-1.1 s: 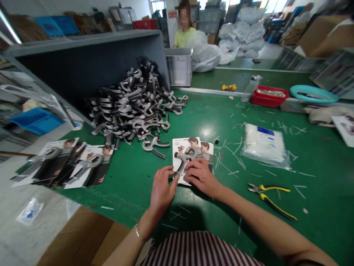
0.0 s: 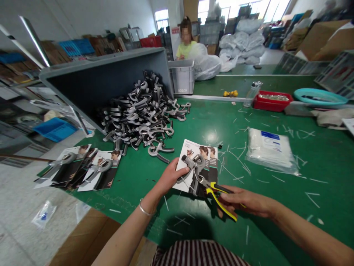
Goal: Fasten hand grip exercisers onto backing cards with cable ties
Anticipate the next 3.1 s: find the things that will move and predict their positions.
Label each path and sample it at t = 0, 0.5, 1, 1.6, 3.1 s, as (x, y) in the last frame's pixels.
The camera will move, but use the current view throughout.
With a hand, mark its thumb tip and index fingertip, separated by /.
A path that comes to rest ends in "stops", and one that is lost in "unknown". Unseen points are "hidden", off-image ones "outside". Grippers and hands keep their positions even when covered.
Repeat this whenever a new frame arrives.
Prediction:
yellow and black cutting pliers: (216, 194) (215, 183) (207, 201) (195, 196) (255, 203)
printed backing card: (191, 168) (193, 167) (189, 165) (188, 153) (88, 175)
grey hand grip exerciser: (194, 168) (195, 166) (188, 163) (185, 152) hidden
left hand: (189, 168)/(187, 161) (190, 169)/(188, 158) (183, 159)/(183, 158) (176, 158)/(177, 154) (103, 160)/(108, 152)
right hand: (222, 195)/(211, 196) (218, 185)/(211, 189) (212, 209)/(208, 207) (204, 197)/(188, 200) (249, 187)/(250, 180)

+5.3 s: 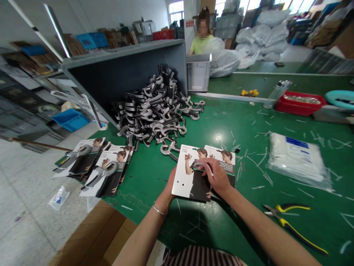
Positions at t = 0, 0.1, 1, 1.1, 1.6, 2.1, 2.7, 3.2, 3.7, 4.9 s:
printed backing card: (191, 174) (191, 174) (191, 176) (192, 175) (195, 179) (198, 182) (206, 166) (214, 158) (220, 156) (223, 168)
white cable tie: (207, 168) (207, 170) (204, 174) (203, 174) (201, 172) (202, 172) (209, 160) (212, 160) (214, 160) (208, 171)
right hand: (205, 165)/(200, 162) (205, 166)/(201, 162) (197, 170)/(192, 169) (196, 171)/(192, 171) (195, 172)/(193, 174) (197, 172)/(194, 173) (208, 164)/(205, 162) (213, 162)/(207, 160) (212, 162)/(207, 159) (217, 174)/(211, 169)

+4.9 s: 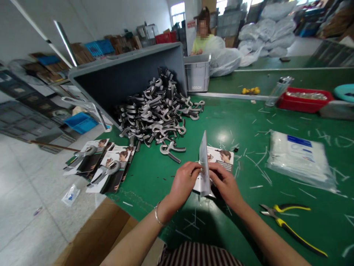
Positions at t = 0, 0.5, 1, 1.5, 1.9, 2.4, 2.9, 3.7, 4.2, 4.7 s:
printed backing card: (204, 165) (208, 161) (207, 162) (200, 172) (198, 175) (195, 177) (204, 166) (202, 183) (198, 180) (198, 180)
white cable tie: (201, 169) (203, 163) (201, 162) (199, 166) (198, 170) hidden hidden hidden hidden hidden
white cable tie: hidden hidden hidden hidden hidden hidden (266, 162) (197, 162) (192, 165) (192, 166)
left hand: (199, 169)/(204, 169) (201, 163)/(205, 164) (200, 164)/(201, 160) (201, 168)/(200, 165) (194, 165)/(198, 161) (185, 180)/(184, 172) (191, 177)/(191, 170) (189, 167)/(193, 166) (181, 161)/(186, 164) (187, 173)/(187, 171)
right hand: (209, 172)/(205, 167) (213, 169)/(208, 160) (211, 168)/(206, 163) (204, 167)/(203, 168) (201, 171)/(201, 172) (238, 168)/(237, 167) (264, 163)/(267, 166) (202, 159)/(204, 160) (188, 163)/(188, 164) (188, 165)/(187, 166)

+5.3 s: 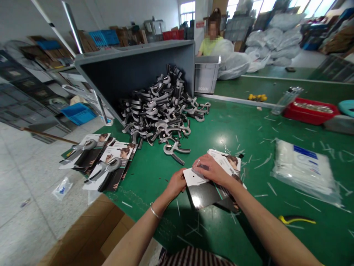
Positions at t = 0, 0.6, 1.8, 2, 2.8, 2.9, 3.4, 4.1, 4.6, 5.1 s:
printed backing card: (205, 187) (204, 187) (206, 190) (205, 190) (207, 192) (206, 192) (207, 192) (211, 180) (218, 175) (234, 177)
white cable tie: (200, 168) (198, 169) (196, 177) (195, 178) (197, 179) (197, 180) (197, 179) (197, 165) (213, 183) (213, 183)
left hand: (193, 179)/(190, 177) (193, 181)/(191, 177) (197, 183)/(197, 178) (197, 184)/(197, 178) (195, 185)/(196, 178) (196, 186)/(197, 179) (195, 184)/(193, 175) (195, 172)/(195, 171) (179, 159)/(177, 160) (183, 155)/(173, 154)
right hand: (195, 168)/(195, 171) (194, 169)/(191, 170) (194, 182)/(193, 175) (195, 181)/(193, 175) (195, 181)/(193, 176) (195, 181)/(193, 176) (195, 181)/(193, 176) (224, 158)/(218, 154) (232, 178)/(228, 172) (219, 191)/(211, 185)

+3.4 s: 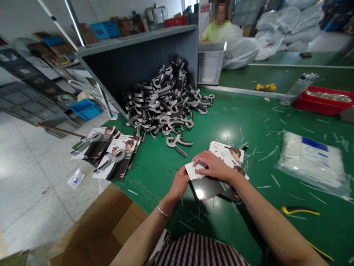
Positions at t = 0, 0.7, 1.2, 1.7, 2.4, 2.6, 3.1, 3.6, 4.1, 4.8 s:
printed backing card: (207, 181) (211, 170) (218, 166) (228, 164) (223, 163) stops
grey hand grip exerciser: (178, 142) (178, 142) (178, 142) (179, 134) (219, 147) (221, 161) (218, 164) stops
white cable tie: (197, 168) (198, 154) (213, 171) stops
left hand: (197, 174)/(195, 167) (197, 163)/(196, 162) (181, 151)/(179, 152) (184, 146)/(175, 145) (209, 149)/(214, 143) (209, 159)/(214, 154) (222, 155)/(223, 154) (220, 158)/(222, 160) (220, 157)/(222, 157) (220, 159)/(220, 160)
right hand: (197, 171)/(195, 167) (226, 149)/(220, 146) (233, 169)/(230, 163) (219, 180)/(211, 174) (231, 146)/(225, 149) (229, 162)/(228, 162) (224, 169)/(221, 168) (223, 162)/(221, 163) (221, 165)/(220, 168) (221, 161)/(219, 163)

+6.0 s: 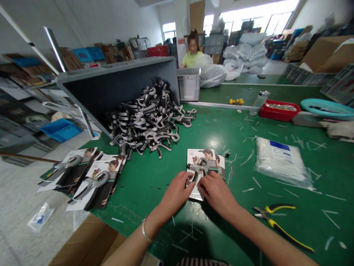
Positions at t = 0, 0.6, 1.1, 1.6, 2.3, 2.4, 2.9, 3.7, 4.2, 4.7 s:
yellow and black cutting pliers: (275, 218) (275, 218) (275, 218) (275, 218) (275, 218) (275, 218) (277, 198) (239, 200) (223, 218) (213, 219)
printed backing card: (202, 174) (202, 174) (202, 174) (202, 174) (202, 174) (206, 170) (206, 177) (213, 173) (210, 164) (209, 164)
grey hand grip exerciser: (200, 168) (199, 168) (198, 167) (199, 166) (201, 166) (200, 168) (204, 174) (211, 175) (204, 161) (202, 160)
left hand: (191, 182)/(193, 178) (191, 178)/(193, 177) (191, 178)/(192, 178) (193, 178)/(193, 182) (191, 184)/(190, 181) (184, 179)/(183, 176) (198, 181)/(196, 174) (202, 185)/(198, 172) (197, 173)/(197, 165) (197, 174)/(196, 165)
right hand: (200, 186)/(200, 189) (198, 180)/(197, 181) (198, 180)/(198, 182) (194, 181)/(195, 179) (204, 184)/(203, 186) (231, 203)/(228, 190) (272, 206)/(268, 202) (234, 202)/(227, 208) (225, 228)/(208, 221) (217, 220)/(195, 213)

